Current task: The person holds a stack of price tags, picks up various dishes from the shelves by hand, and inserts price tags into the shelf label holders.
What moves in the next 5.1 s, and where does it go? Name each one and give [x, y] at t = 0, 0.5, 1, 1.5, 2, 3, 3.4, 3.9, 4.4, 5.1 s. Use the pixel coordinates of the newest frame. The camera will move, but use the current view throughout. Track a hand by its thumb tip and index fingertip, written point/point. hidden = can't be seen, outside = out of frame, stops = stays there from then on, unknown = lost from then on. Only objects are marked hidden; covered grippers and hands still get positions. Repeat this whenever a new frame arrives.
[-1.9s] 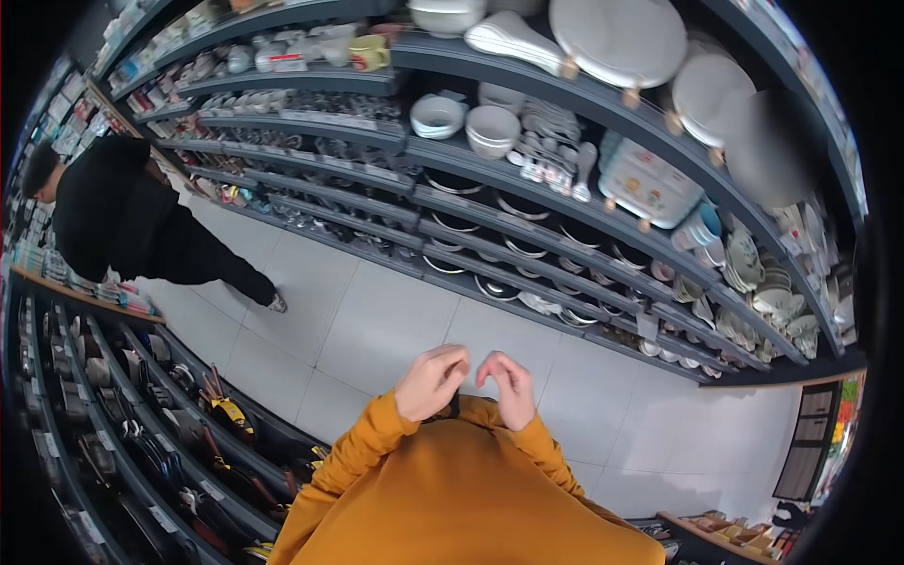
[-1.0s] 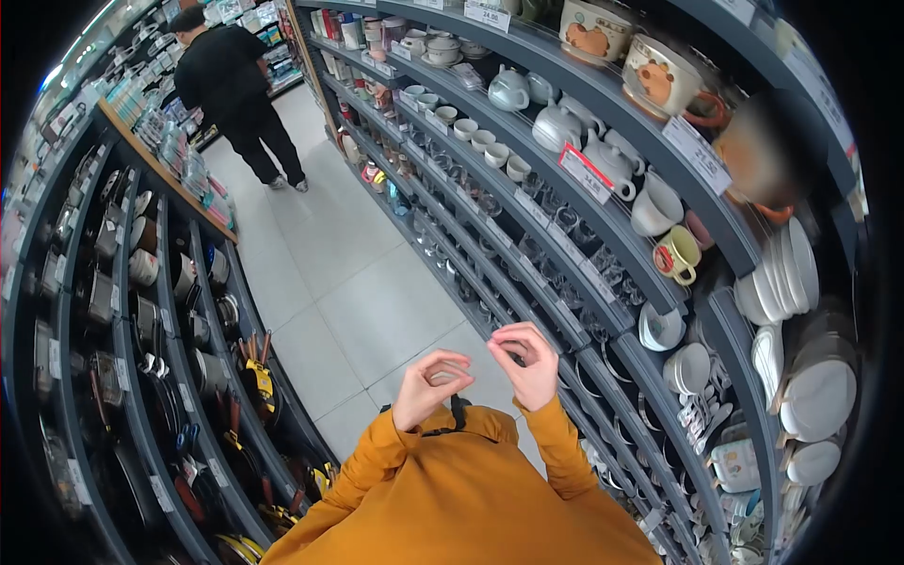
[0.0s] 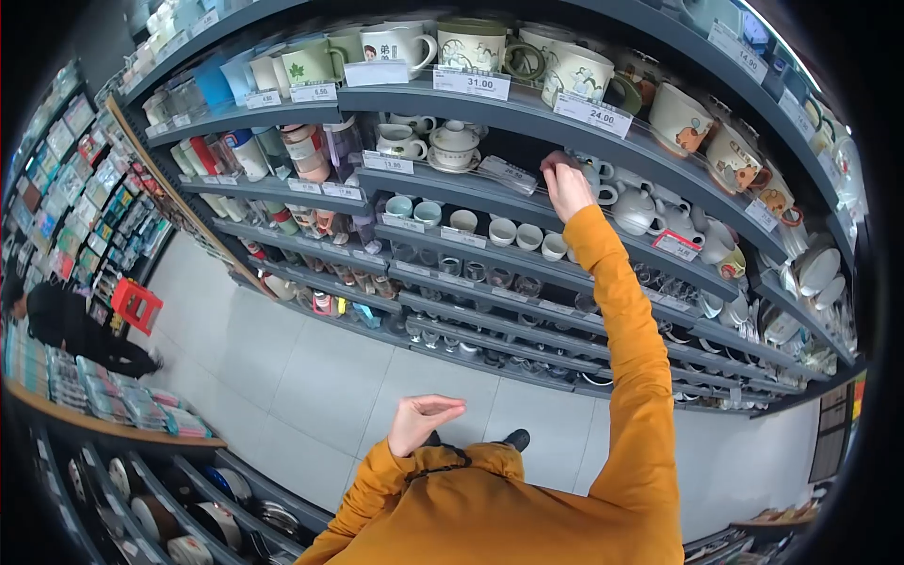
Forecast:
stack of price tags: [506, 175] [499, 167] [506, 158] [470, 342] [550, 434] [624, 486] [634, 488] [642, 483] [651, 484] [665, 479]
26.50 price tag: hidden hidden hidden hidden [559, 431] [633, 479] [648, 475] [652, 472] [667, 471] [680, 469]
left hand: [459, 412]/[461, 405] [419, 381]/[419, 390] [408, 371]/[415, 378] [455, 369]/[463, 335] [560, 426]/[574, 416] [641, 489]/[642, 480] [652, 488]/[651, 479] [658, 483]/[658, 474] [669, 481]/[667, 467] [677, 480]/[675, 468]
right hand: [543, 167]/[548, 167] [505, 188]/[531, 165] [507, 181]/[516, 150] [471, 364]/[475, 329] [566, 456]/[560, 441] [657, 478]/[661, 478] [672, 472]/[673, 475] [672, 473]/[669, 471] [675, 488]/[692, 445] [687, 486]/[700, 459]

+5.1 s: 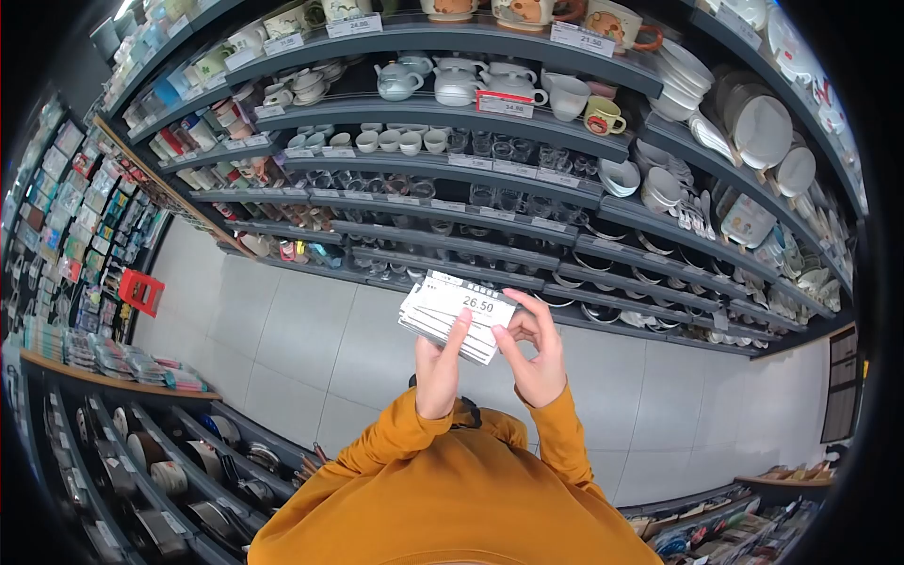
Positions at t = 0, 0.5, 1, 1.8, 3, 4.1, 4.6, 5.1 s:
stack of price tags: [453, 318] [549, 312] [638, 288] [728, 338] [825, 342] [834, 350] [840, 322] [839, 309]
26.50 price tag: [465, 301] [566, 306] [649, 285] [735, 339] [827, 344] [836, 347] [842, 317] [840, 302]
left hand: [461, 315]/[466, 304] [563, 318]/[571, 306] [649, 302]/[650, 303] [736, 345]/[732, 350] [828, 353]/[828, 342] [837, 352]/[835, 353] [843, 320]/[841, 322] [841, 306]/[839, 307]
right hand: [493, 334]/[506, 295] [578, 340]/[591, 319] [659, 309]/[664, 295] [737, 359]/[739, 355] [829, 358]/[834, 351] [837, 356]/[837, 349] [830, 284]/[832, 278] [822, 271]/[824, 265]

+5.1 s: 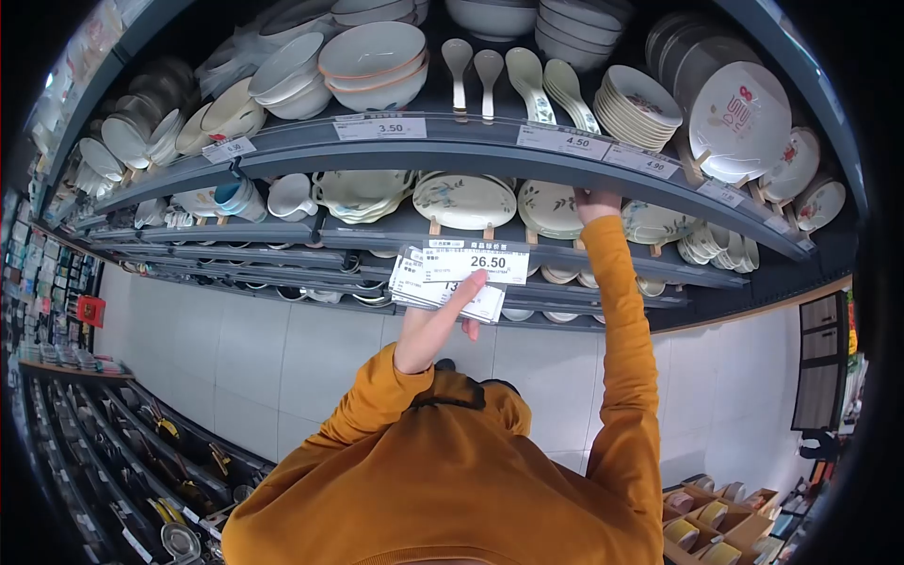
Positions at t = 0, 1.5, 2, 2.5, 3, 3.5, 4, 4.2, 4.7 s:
stack of price tags: [446, 288] [516, 300] [516, 305] [496, 294] [484, 327] [489, 320] [477, 289] [468, 299] [481, 313]
round plate with blue flowers: [554, 209] [566, 251] [569, 255] [581, 274] [590, 297] [593, 295] [578, 287] [579, 253] [568, 213]
26.50 price tag: [476, 261] [546, 281] [546, 285] [527, 277] [519, 316] [525, 308] [498, 271] [484, 280] [500, 297]
left hand: [479, 276]/[483, 279] [537, 295]/[536, 302] [535, 299]/[534, 305] [514, 290]/[515, 296] [496, 324]/[505, 327] [505, 318]/[510, 322] [489, 282]/[494, 277] [480, 294]/[487, 287] [495, 309]/[502, 310]
right hand: [573, 176]/[584, 159] [566, 285]/[577, 276] [596, 286]/[614, 285] [621, 292]/[619, 280] [656, 292]/[641, 270] [649, 281]/[638, 260] [625, 275]/[618, 268] [626, 244]/[620, 238] [613, 205]/[603, 204]

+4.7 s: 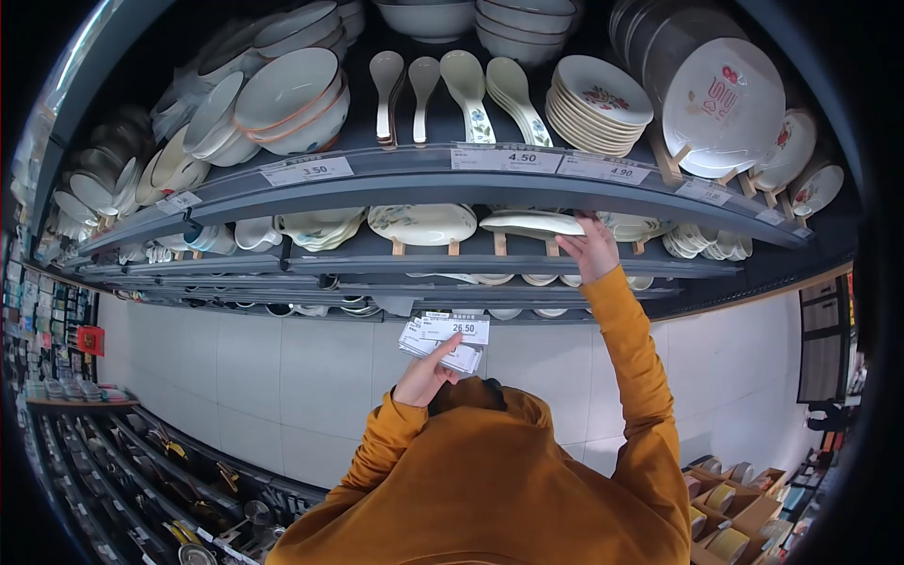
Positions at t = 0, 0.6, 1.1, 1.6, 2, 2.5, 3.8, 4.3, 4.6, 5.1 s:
stack of price tags: [442, 342] [437, 341] [449, 320] [486, 325] [481, 358] [487, 375] [532, 406] [551, 395] [561, 381] [590, 353]
26.50 price tag: [456, 328] [450, 325] [469, 301] [515, 307] [537, 247] [527, 259] [572, 304] hidden hidden hidden
13.50 price tag: hidden hidden hidden hidden [483, 358] [489, 372] [544, 398] [570, 377] [578, 365] [663, 305]
left hand: [456, 337]/[465, 336] [453, 334]/[462, 336] [470, 313]/[477, 321] [511, 315]/[515, 318] [497, 343]/[508, 354] [504, 377]/[510, 362] [559, 409]/[561, 396] [571, 395]/[572, 393] [580, 388]/[580, 388] [606, 358]/[607, 348]
right hand: [581, 213]/[571, 211] [568, 169]/[560, 171] [580, 180]/[570, 185] [544, 300]/[533, 285] [557, 244]/[554, 238] [546, 255]/[547, 250] [578, 405]/[586, 385] [600, 388]/[599, 385] [597, 372]/[598, 358] [678, 316]/[679, 308]

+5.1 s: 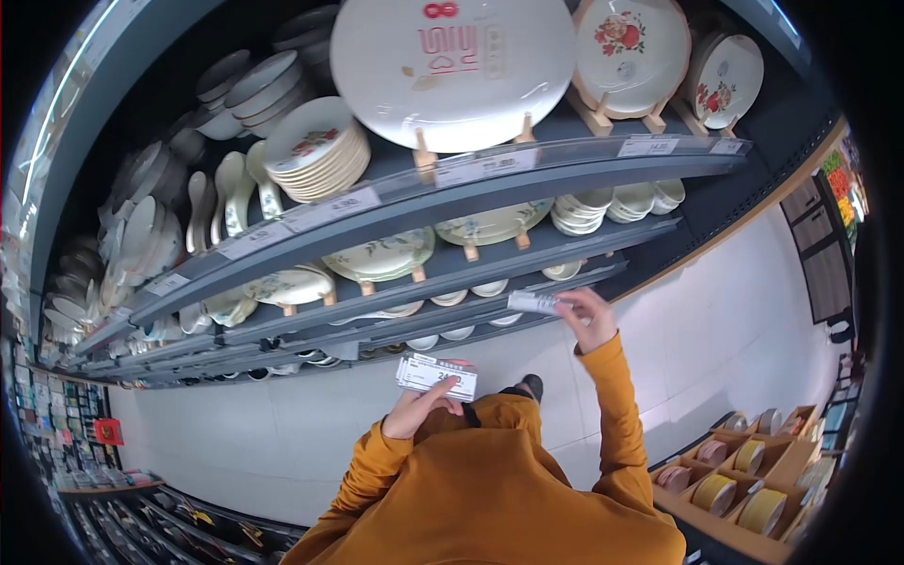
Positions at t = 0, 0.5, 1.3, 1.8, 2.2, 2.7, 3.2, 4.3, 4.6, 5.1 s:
stack of price tags: [436, 377] [588, 362] [619, 359] [627, 353] [632, 352] [622, 369] [627, 370] [602, 378] [552, 418] [415, 493]
13.50 price tag: [537, 302] [654, 219] [667, 222] hidden hidden hidden hidden hidden hidden hidden
24.50 price tag: [439, 377] [583, 363] [613, 359] [623, 343] [626, 341] [619, 350] [622, 338] [600, 350] [559, 356] [455, 371]
4.50 price tag: hidden hidden hidden hidden hidden hidden hidden hidden [555, 415] [418, 490]
left hand: [453, 380]/[465, 367] [604, 356]/[602, 346] [632, 354]/[633, 356] [645, 338]/[643, 342] [652, 343]/[649, 341] [641, 359]/[638, 354] [644, 358]/[642, 351] [623, 370]/[618, 362] [572, 411]/[569, 393] [429, 497]/[436, 481]
right hand: [560, 309]/[561, 299] [649, 220]/[648, 214] [651, 224]/[647, 221] [658, 325]/[648, 312] [655, 330]/[651, 319] [659, 323]/[646, 325] [660, 332]/[660, 329] [632, 341]/[627, 337] [592, 356]/[588, 350] [479, 379]/[473, 364]

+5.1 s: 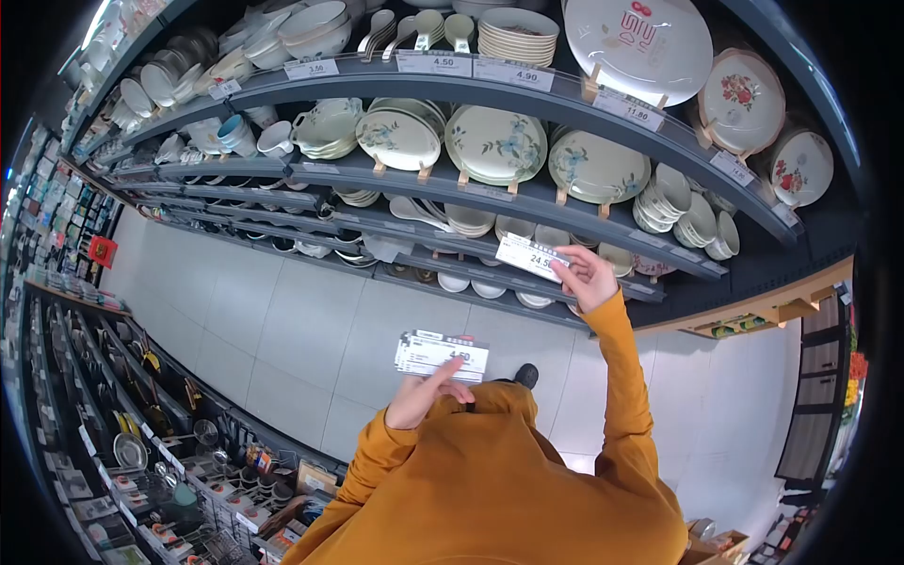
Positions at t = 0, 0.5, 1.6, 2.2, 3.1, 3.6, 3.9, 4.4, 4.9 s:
stack of price tags: [442, 356] [410, 334] [548, 309] [558, 314] [470, 348] [320, 377] [293, 381] [288, 385] [268, 416]
24.50 price tag: [533, 257] [574, 214] [588, 209] [583, 213] [580, 216] [580, 216] [580, 216] hidden hidden
4.50 price tag: [446, 355] [414, 331] [551, 306] [562, 311] [487, 332] [338, 359] [310, 360] [301, 358] [267, 395]
left hand: [457, 363]/[466, 354] [423, 336]/[430, 337] [561, 308]/[563, 315] [573, 311]/[577, 319] [495, 349]/[499, 347] [334, 377]/[352, 372] [305, 380]/[321, 374] [291, 385]/[314, 384] [263, 408]/[276, 398]
right hand: [555, 266]/[553, 255] [591, 224]/[592, 220] [610, 211]/[604, 207] [605, 218]/[600, 211] [513, 334]/[523, 339] [358, 365]/[367, 366] [328, 368]/[337, 369] [322, 359]/[329, 353] [273, 390]/[283, 388]

